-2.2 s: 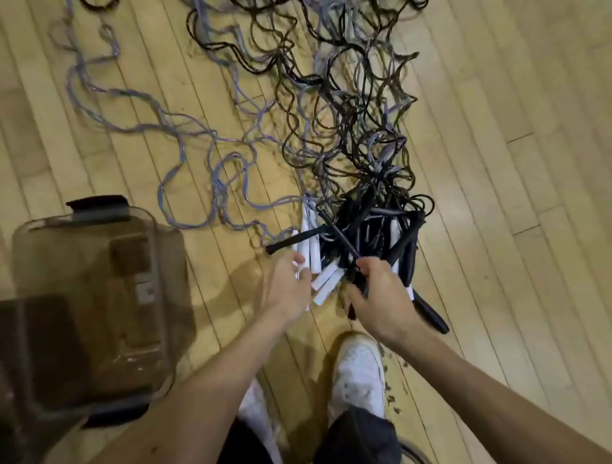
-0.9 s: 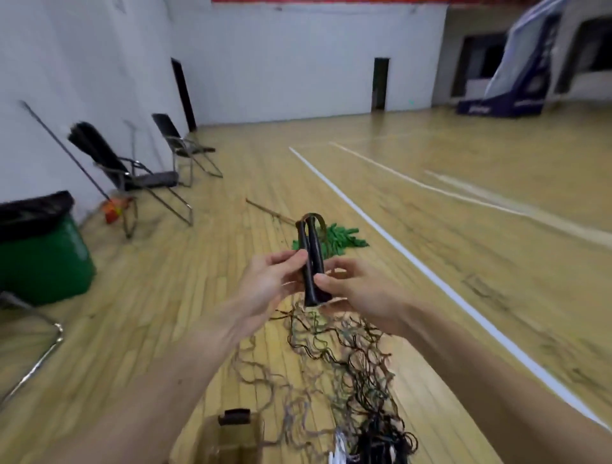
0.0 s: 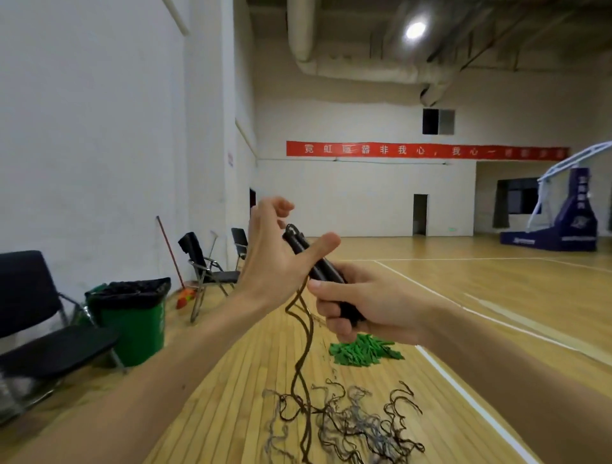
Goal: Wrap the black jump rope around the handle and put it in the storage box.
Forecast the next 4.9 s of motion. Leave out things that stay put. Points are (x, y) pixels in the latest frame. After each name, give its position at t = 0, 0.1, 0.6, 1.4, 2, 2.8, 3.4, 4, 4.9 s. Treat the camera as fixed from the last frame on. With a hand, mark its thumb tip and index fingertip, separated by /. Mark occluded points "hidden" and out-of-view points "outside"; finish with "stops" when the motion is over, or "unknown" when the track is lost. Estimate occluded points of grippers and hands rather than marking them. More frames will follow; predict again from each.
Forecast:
black jump rope: (320, 273) (322, 281) (327, 352) (316, 419) outside outside outside (360, 460) outside
left hand: (337, 233)/(298, 212) (338, 223)/(328, 229) (328, 294)/(296, 326) (296, 382)/(319, 425) outside outside (339, 446)/outside outside (351, 460)/outside
right hand: (305, 286)/(304, 284) (301, 296)/(291, 284) (316, 369)/(336, 388) (310, 425)/(324, 456) outside outside outside (356, 447)/outside outside

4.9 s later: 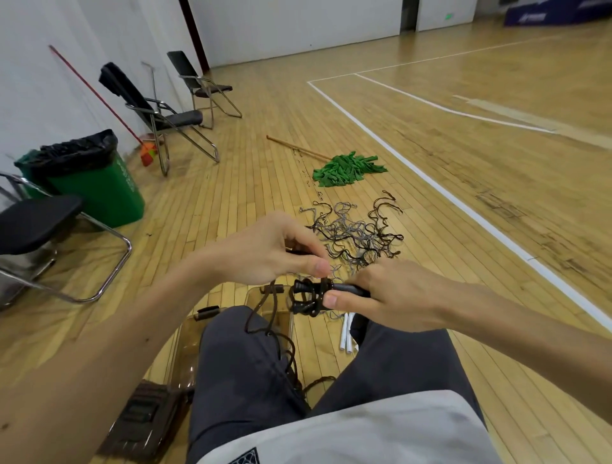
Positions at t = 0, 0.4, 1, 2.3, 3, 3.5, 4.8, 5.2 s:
black jump rope: (332, 295) (333, 287) (346, 244) (328, 308) (329, 308) (338, 269) (329, 303) (330, 319)
left hand: (342, 265)/(339, 272) (345, 258)/(336, 278) (330, 253)/(346, 257) (341, 276)/(318, 281) (330, 272)/(334, 286) (328, 268)/(347, 289) (327, 278)/(315, 276) (340, 283)/(328, 290)
right hand: (323, 298)/(367, 307) (319, 310)/(357, 312) (335, 268)/(354, 276) (320, 329)/(351, 332) (321, 338)/(350, 339) (325, 290)/(339, 303) (326, 328)/(345, 327) (332, 348)/(360, 350)

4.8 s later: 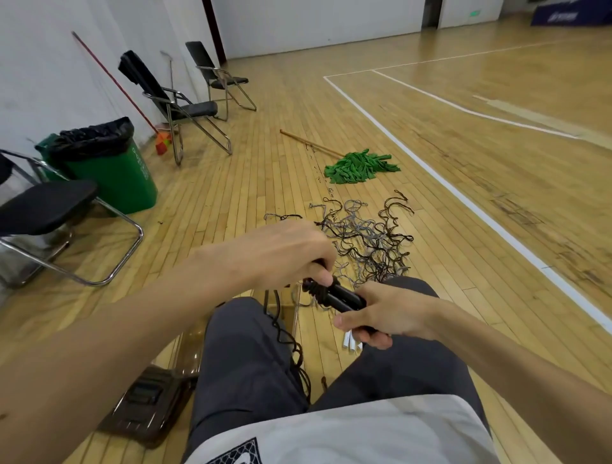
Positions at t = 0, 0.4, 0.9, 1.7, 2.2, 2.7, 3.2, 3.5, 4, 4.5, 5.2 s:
black jump rope: (337, 298) (338, 315) (332, 312) (351, 260) (351, 271) (346, 275) (333, 295) (326, 310) (315, 306) (313, 286) (349, 259)
left hand: (337, 274)/(324, 271) (349, 279)/(336, 286) (355, 279)/(347, 282) (337, 264)/(348, 285) (334, 298)/(322, 306) (340, 274)/(323, 266) (349, 274)/(334, 262) (346, 284)/(332, 278) (341, 274)/(329, 291) (322, 264)/(329, 285) (323, 279)/(316, 311)
right hand: (332, 324)/(351, 324) (337, 345)/(366, 348) (329, 344)/(365, 353) (338, 274)/(340, 292) (342, 284)/(354, 299) (335, 288)/(348, 302) (323, 312)/(342, 324) (321, 328)/(343, 336) (325, 341)/(328, 345) (311, 310)/(324, 324) (345, 278)/(351, 288)

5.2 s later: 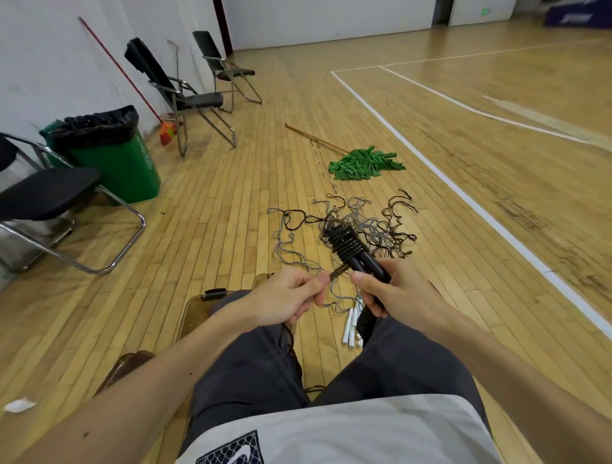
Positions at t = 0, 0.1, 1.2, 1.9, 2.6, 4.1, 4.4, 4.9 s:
black jump rope: (356, 255) (357, 256) (327, 337) (334, 270) (353, 263) (328, 293) (321, 282) (343, 254)
left hand: (329, 275)/(320, 306) (330, 276)/(322, 306) (349, 308)/(345, 307) (334, 268)/(351, 288) (340, 293)/(331, 319) (359, 266)/(359, 277) (344, 254)/(350, 261) (346, 274)/(360, 303)
right hand: (351, 275)/(357, 284) (352, 273)/(358, 285) (337, 363)/(353, 378) (331, 299)/(331, 303) (351, 287)/(359, 296) (339, 339)/(339, 342) (336, 317)/(346, 326) (351, 281)/(360, 296)

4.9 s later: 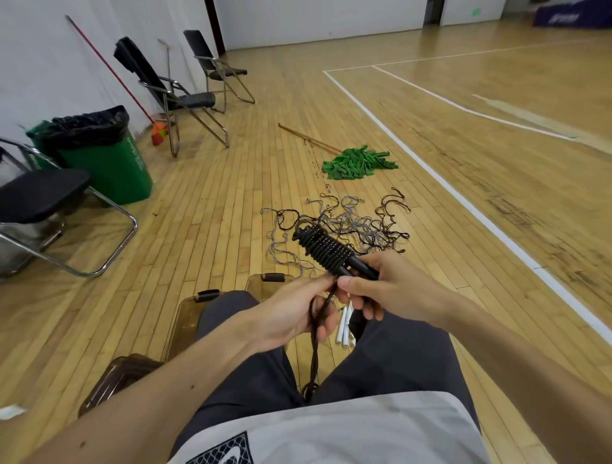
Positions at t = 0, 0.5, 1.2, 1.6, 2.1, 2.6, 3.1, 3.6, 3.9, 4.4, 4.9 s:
black jump rope: (332, 254) (351, 257) (319, 301) (310, 310) (334, 231) (344, 262) (350, 312) (312, 347) (304, 318) (314, 271) (358, 252)
left hand: (335, 274)/(349, 302) (344, 297)/(327, 307) (348, 283)/(343, 274) (357, 269)/(344, 284) (333, 252)/(317, 283) (348, 312)/(355, 316) (347, 325)/(336, 315) (357, 336)/(350, 318) (363, 292)/(354, 298) (342, 265)/(342, 275) (341, 275)/(338, 308)
right hand: (339, 281)/(349, 296) (353, 279)/(363, 287) (336, 326)/(372, 336) (333, 339)/(380, 354) (342, 271)/(368, 292) (347, 286)/(362, 302) (346, 332)/(367, 338) (324, 377)/(354, 364) (314, 341)/(352, 354) (317, 302)/(320, 324) (354, 262)/(362, 280)

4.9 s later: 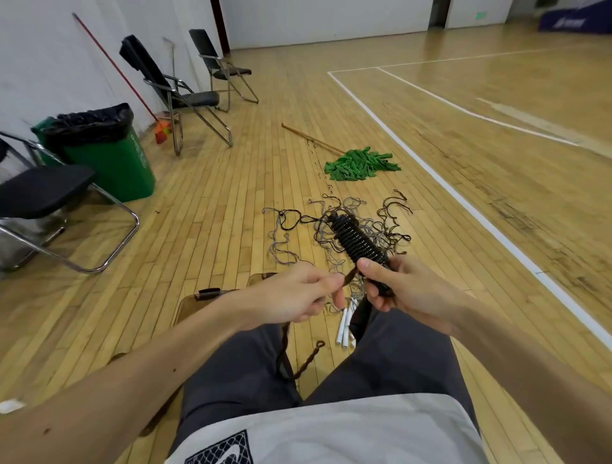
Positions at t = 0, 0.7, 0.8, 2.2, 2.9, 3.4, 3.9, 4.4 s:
black jump rope: (361, 253) (339, 293) (338, 297) (336, 253) (337, 254) (335, 287) (302, 320) (346, 253)
left hand: (344, 276)/(340, 308) (362, 278)/(350, 284) (364, 279)/(349, 288) (331, 261)/(331, 271) (337, 294)/(324, 300) (327, 301)/(315, 288) (337, 326)/(315, 292) (335, 262)/(321, 298)
right hand: (357, 263)/(365, 281) (336, 316)/(338, 312) (336, 321)/(334, 311) (342, 260)/(344, 277) (336, 252)/(343, 276) (318, 293)/(335, 309) (297, 338)/(327, 332) (354, 256)/(345, 285)

